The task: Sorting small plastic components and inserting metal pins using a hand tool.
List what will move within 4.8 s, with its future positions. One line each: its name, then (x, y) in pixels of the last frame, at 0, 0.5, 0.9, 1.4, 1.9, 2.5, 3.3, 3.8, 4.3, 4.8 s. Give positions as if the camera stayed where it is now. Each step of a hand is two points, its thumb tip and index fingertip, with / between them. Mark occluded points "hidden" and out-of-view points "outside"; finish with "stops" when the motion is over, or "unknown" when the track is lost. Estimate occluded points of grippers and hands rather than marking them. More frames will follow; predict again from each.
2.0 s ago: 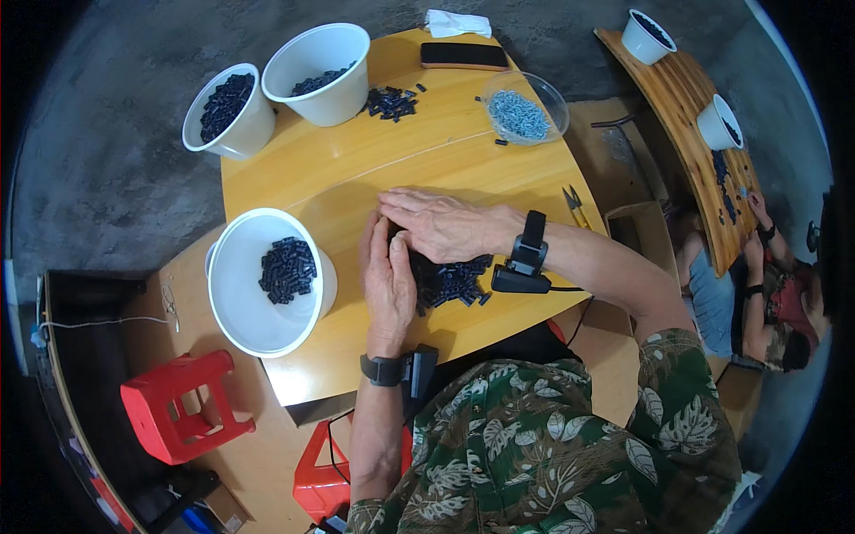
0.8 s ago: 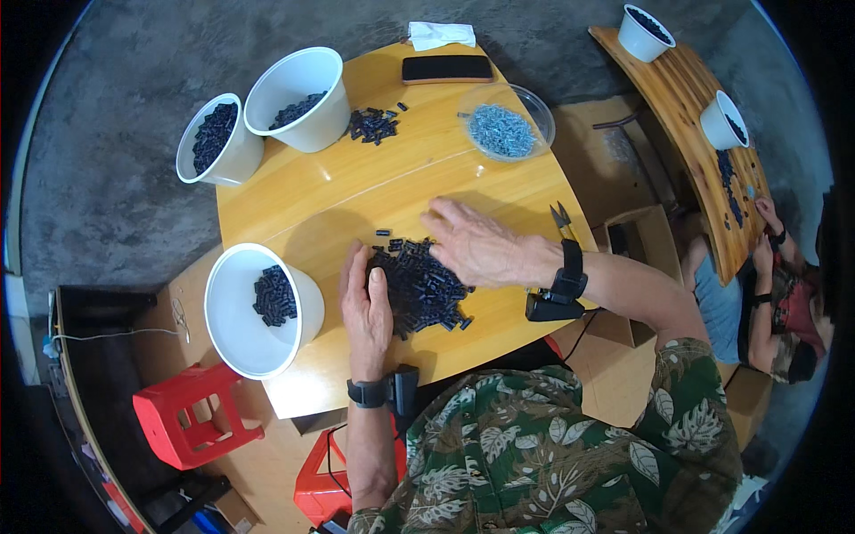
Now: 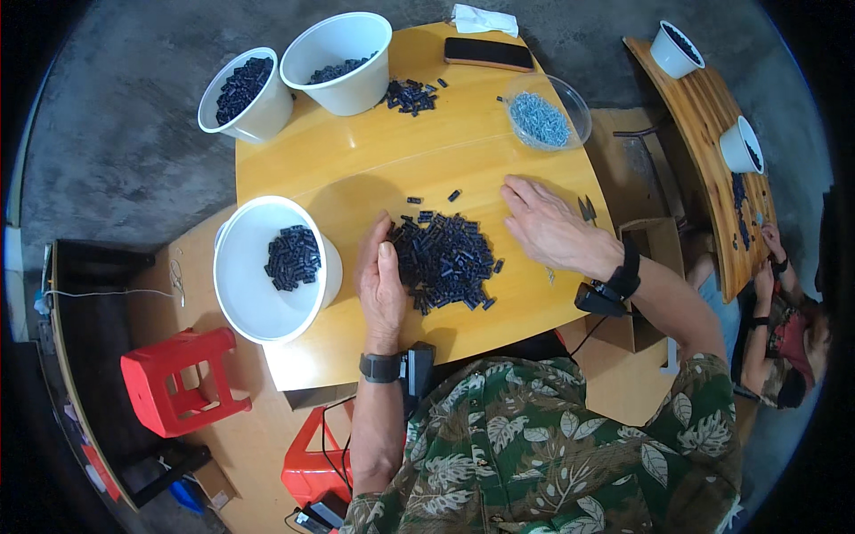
large pile of dark plastic parts: (442, 260) (442, 260) (447, 278) (444, 284) (435, 278) (443, 261) stops
left hand: (388, 243)/(388, 222) (382, 251)/(379, 230) (406, 239)/(392, 218) (413, 242)/(397, 221) (403, 249)/(389, 230) (389, 316)/(377, 288) (393, 330)/(384, 299) (408, 335)/(391, 307) (402, 337)/(384, 307) (401, 328)/(389, 301)
right hand: (514, 223)/(510, 192) (480, 229)/(476, 201) (421, 232)/(412, 198) (427, 249)/(416, 214) (420, 246)/(415, 213) (522, 384)/(532, 382) (550, 410)/(552, 404) (533, 438)/(534, 432) (583, 408)/(583, 402) (510, 209)/(484, 168)

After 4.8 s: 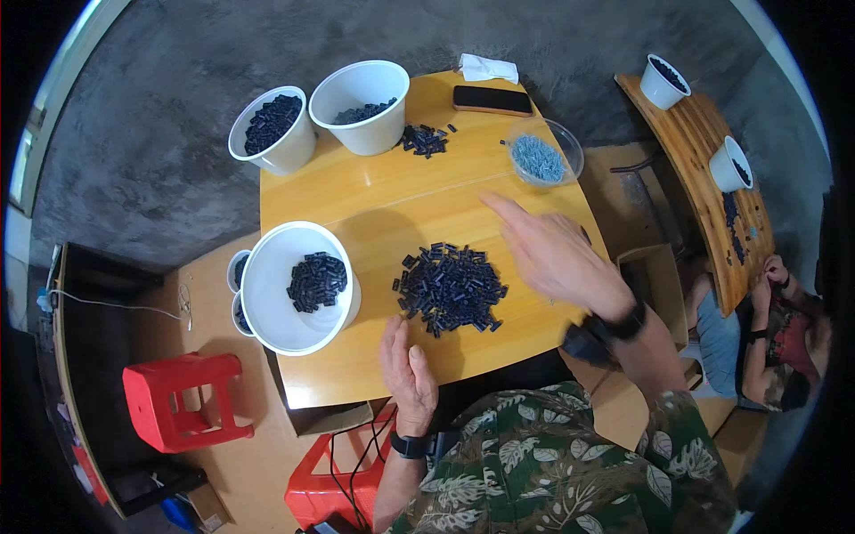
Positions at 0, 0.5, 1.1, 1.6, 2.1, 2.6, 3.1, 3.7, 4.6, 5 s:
small pile of mixed plastic parts and springs: (423, 140) (423, 140) (421, 142) (416, 142) (419, 148) (414, 148) (421, 156) (419, 154) (434, 183) (434, 183)
left hand: (417, 348)/(406, 324) (418, 352)/(411, 330) (423, 355)/(415, 335) (414, 351)/(404, 324) (413, 272)/(406, 243) (406, 223)/(400, 202) (393, 224)/(389, 210) (391, 223)/(390, 212) (418, 224)/(405, 203) (428, 223)/(417, 196)
right hand: (517, 237)/(495, 201) (462, 176)/(453, 151) (408, 157)/(424, 117) (406, 150)/(415, 129) (411, 152)/(416, 142) (404, 151)/(412, 140) (412, 157)/(416, 148) (408, 153)/(412, 148) (458, 148)/(450, 149) (453, 179)/(445, 172)

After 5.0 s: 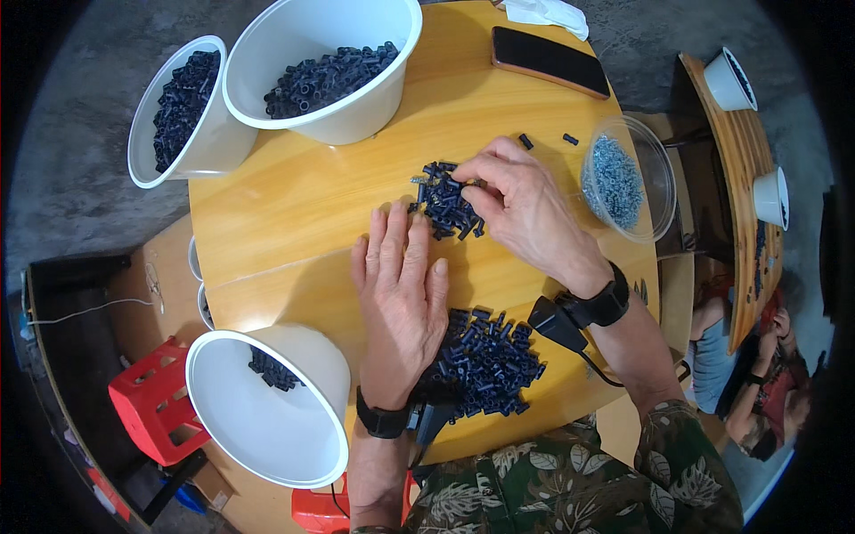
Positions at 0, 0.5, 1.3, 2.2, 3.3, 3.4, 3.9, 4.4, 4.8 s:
left hand: (434, 261)/(418, 217) (427, 264)/(414, 230) (428, 266)/(417, 232) stops
right hand: (476, 189)/(464, 175) (476, 170)/(471, 160) (453, 198)/(449, 181) (455, 192)/(461, 187) (462, 169)/(461, 167) (459, 168)/(461, 167) (453, 158)/(455, 156) (467, 158)/(458, 173) (454, 169)/(452, 170)

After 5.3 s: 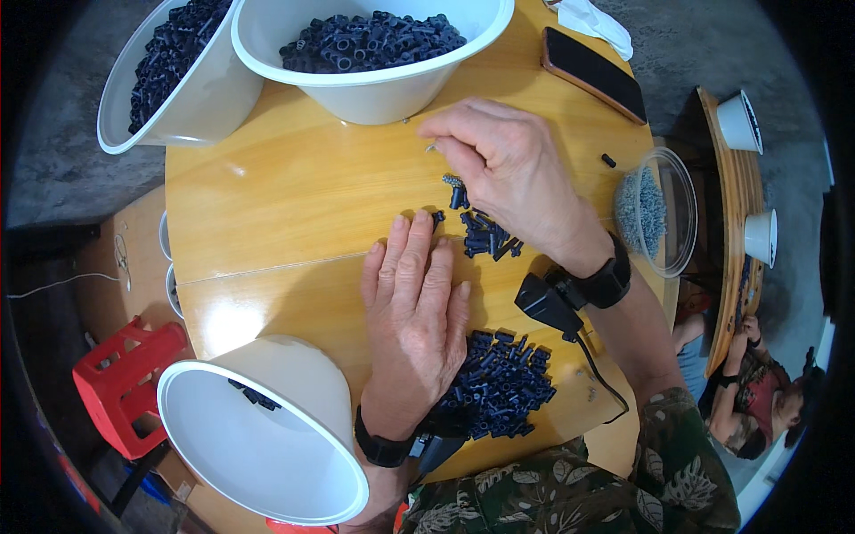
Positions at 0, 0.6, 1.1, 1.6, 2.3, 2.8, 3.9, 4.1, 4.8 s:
dark plastic sleeve: (492, 115) (495, 100) (492, 132) (498, 172) (489, 199) (436, 282) (421, 281) (425, 283) (442, 267)
dark plastic sleeve: (476, 141) (476, 141) (476, 141) (476, 141) (476, 141) (476, 141) (469, 168) (471, 222) (454, 263)
left hand: (455, 286)/(446, 245) (454, 286)/(447, 245) (453, 286)/(445, 247) (457, 285)/(445, 241) (451, 289)/(442, 245) (442, 296)/(420, 263) (417, 291)/(406, 274) (425, 296)/(415, 279) (435, 288)/(428, 260)
right hand: (446, 143)/(436, 133) (510, 109)/(504, 96) (499, 139)/(486, 125) (509, 170)/(477, 157) (511, 175)/(486, 192) (451, 273)/(442, 268) (484, 168)/(471, 161) (481, 221)/(467, 208) (464, 260)/(461, 250)

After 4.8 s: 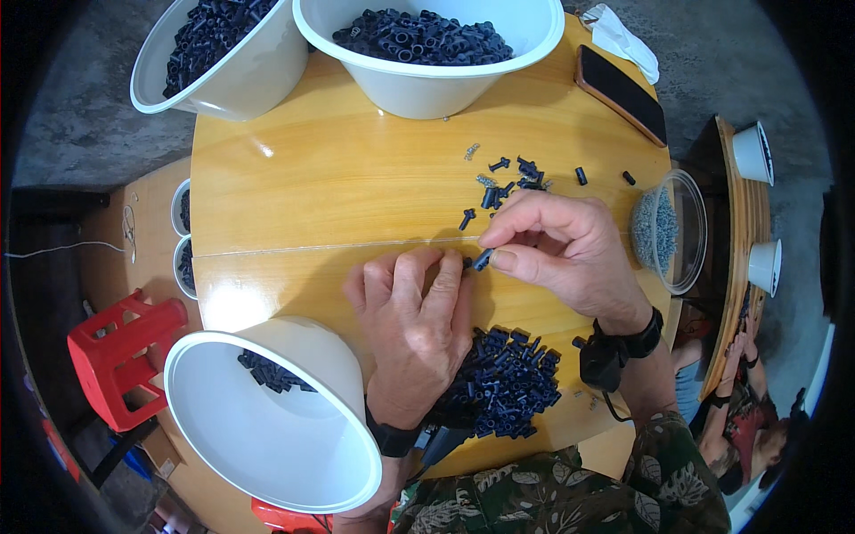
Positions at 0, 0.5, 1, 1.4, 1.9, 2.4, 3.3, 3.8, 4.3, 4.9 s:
dark plastic sleeve: (482, 259) (476, 276) (477, 279) (480, 283) (484, 284) (484, 287) (482, 283) (487, 285) (494, 285) (487, 290)
left hand: (457, 283)/(454, 255) (466, 290)/(464, 268) (467, 289)/(463, 268) (470, 288)/(469, 268) (469, 294)/(472, 274) (477, 294)/(473, 277) (472, 297)/(475, 274) (474, 297)/(479, 279) (485, 298)/(488, 265) (485, 299)/(483, 278)
right hand: (492, 257)/(490, 247) (495, 267)/(482, 262) (496, 283)/(484, 269) (497, 288)/(491, 271) (502, 284)/(501, 274) (505, 286)/(497, 278) (499, 285)/(501, 271) (511, 285)/(502, 281) (506, 276)/(501, 293) (496, 283)/(498, 279)

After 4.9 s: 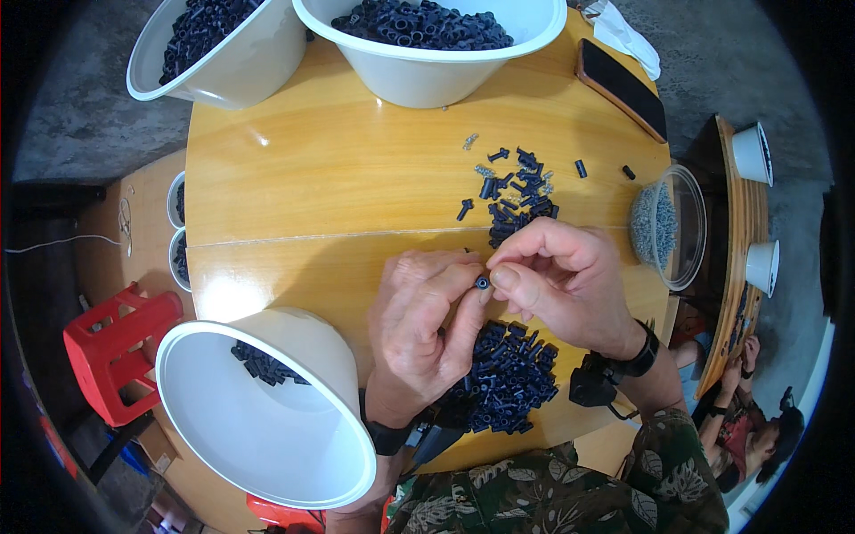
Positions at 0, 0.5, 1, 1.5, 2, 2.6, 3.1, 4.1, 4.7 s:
yellow thread snips: hidden hidden (641, 337) (641, 337) (641, 337) (641, 337) (641, 337) (641, 428) (606, 463)
dark plastic sleeve: (482, 282) (498, 272) (492, 293) (498, 312) (534, 332) (589, 447) (593, 436) (599, 435) (587, 457)
left hand: (481, 291)/(479, 270) (481, 296)/(470, 265) (485, 300)/(485, 276) (496, 311)/(498, 288) (522, 331)/(531, 310) (585, 444)/(600, 440) (591, 442)/(595, 435) (595, 432)/(604, 431) (575, 452)/(596, 453)
right hand: (492, 275)/(494, 271) (509, 268)/(503, 265) (504, 313)/(505, 290) (520, 317)/(517, 306) (541, 345)/(556, 334) unknown

